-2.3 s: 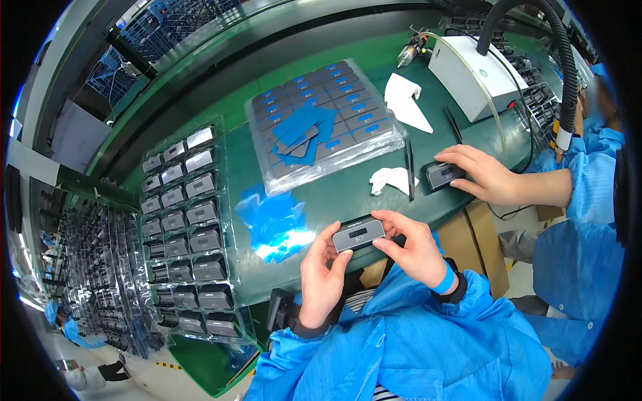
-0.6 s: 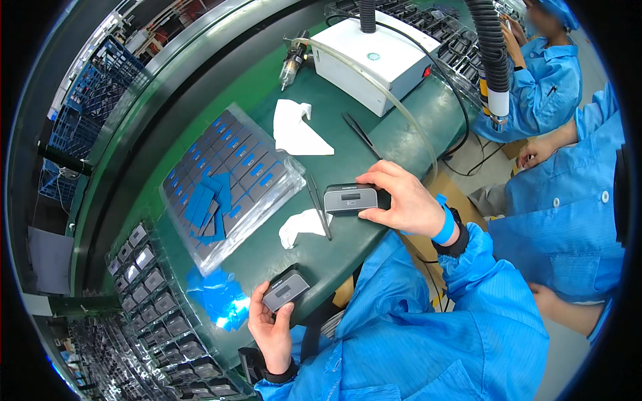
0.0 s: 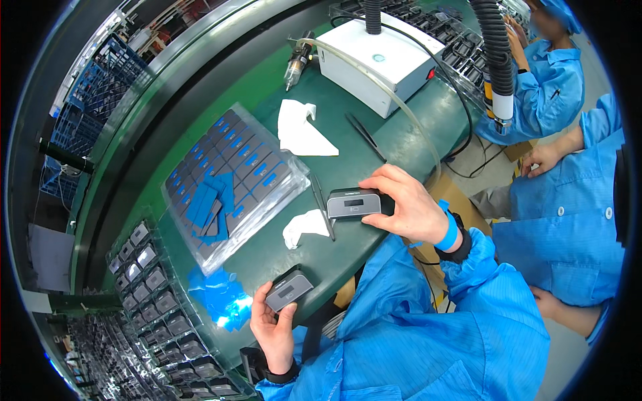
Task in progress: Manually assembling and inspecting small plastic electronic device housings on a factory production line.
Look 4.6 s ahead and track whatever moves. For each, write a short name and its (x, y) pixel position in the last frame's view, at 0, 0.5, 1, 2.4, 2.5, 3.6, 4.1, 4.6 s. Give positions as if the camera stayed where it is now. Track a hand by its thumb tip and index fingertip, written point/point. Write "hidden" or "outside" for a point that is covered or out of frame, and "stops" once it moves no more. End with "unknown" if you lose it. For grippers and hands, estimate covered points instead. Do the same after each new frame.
grey device housing with window: (289, 289) (291, 289) (291, 288) (298, 310) stops
grey device housing with window: (354, 204) (354, 206) hidden (286, 285) (286, 285) (285, 283) stops
left hand: (295, 304)/(269, 282) (296, 304)/(270, 283) (296, 304)/(270, 282) (300, 325)/(277, 303) (301, 325)/(277, 303) (299, 323)/(273, 300) stops

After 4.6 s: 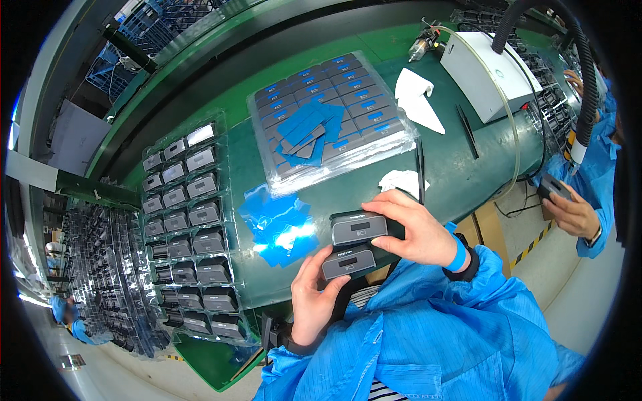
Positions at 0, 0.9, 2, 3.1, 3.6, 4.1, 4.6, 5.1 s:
grey device housing with window: (348, 263) (346, 265) (355, 255) (346, 258) (308, 281) (318, 279) (322, 275) (326, 271)
grey device housing with window: (359, 227) (357, 231) (390, 210) (386, 216) (351, 237) (343, 247) (355, 236) (360, 238)
left hand: (347, 278)/(329, 246) (345, 278)/(327, 247) (356, 274)/(338, 244) (344, 276)/(328, 245) (315, 296)/(292, 267) (321, 292)/(298, 263) unknown
right hand: (380, 243)/(367, 205) (380, 244)/(366, 209) (403, 233)/(400, 194) (399, 237)/(399, 199) (373, 254)/(363, 219) (367, 262)/(356, 227) (376, 251)/(366, 215) (382, 251)/(372, 215)

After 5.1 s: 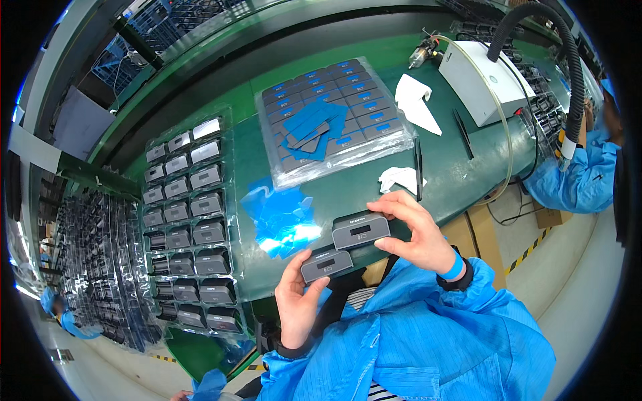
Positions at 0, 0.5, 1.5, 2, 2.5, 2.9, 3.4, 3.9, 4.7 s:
grey device housing with window: (326, 264) (342, 225) (346, 217) stops
grey device housing with window: (361, 230) (386, 227) (389, 237) (390, 238) (389, 238) (388, 239) (382, 238) (381, 239) (389, 237)
left hand: (328, 280)/(308, 249) (341, 246)/(329, 217) (384, 263)/(370, 227) unknown
right hand: (382, 243)/(373, 207) (406, 241)/(397, 203) unknown

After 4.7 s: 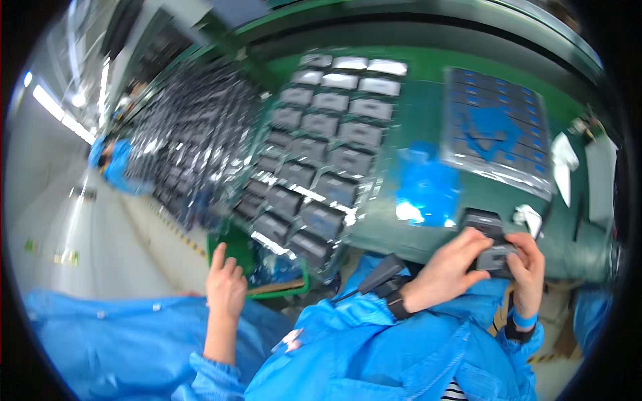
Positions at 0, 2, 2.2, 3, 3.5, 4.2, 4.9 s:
grey device housing with window: (498, 260) (477, 257) (477, 257) (479, 256) (480, 256) (481, 257) (485, 257)
left hand: (484, 276)/(491, 241) (463, 273)/(473, 241) (463, 273)/(473, 241) unknown
right hand: (510, 259)/(508, 240) (490, 259)/(492, 244) (489, 257)/(492, 243) (491, 262)/(492, 242) (492, 264)/(493, 242) (484, 281)/(499, 248) (487, 281)/(505, 251)

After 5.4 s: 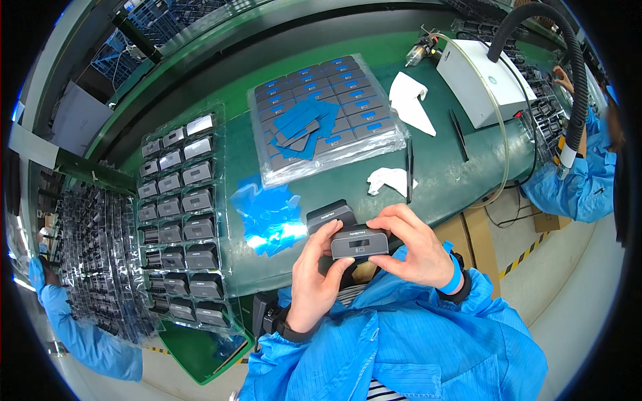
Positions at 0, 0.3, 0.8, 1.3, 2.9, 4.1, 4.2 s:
grey device housing with window: (330, 216) (330, 216) (330, 216) (330, 216) (357, 246) (445, 197) (443, 187)
grey device housing with window: (359, 243) (357, 237) (355, 233) (353, 231) (426, 206) (469, 141) (477, 130)
left hand: (350, 260)/(335, 220) (347, 257)/(330, 220) (345, 254)/(330, 218) (344, 253)/(331, 216) (357, 264)/(350, 228) (445, 222)/(433, 174) (443, 222)/(425, 164)

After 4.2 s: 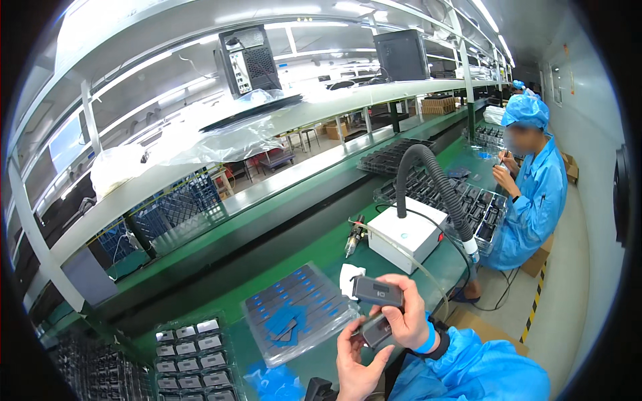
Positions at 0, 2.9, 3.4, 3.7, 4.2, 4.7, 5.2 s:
dark open-backed device housing: (170, 399) (170, 399) (170, 399) (170, 399) (175, 397) outside (360, 376)
right hand: (382, 304)/(386, 279) outside outside outside outside outside/(300, 393) (368, 381)/(372, 375)

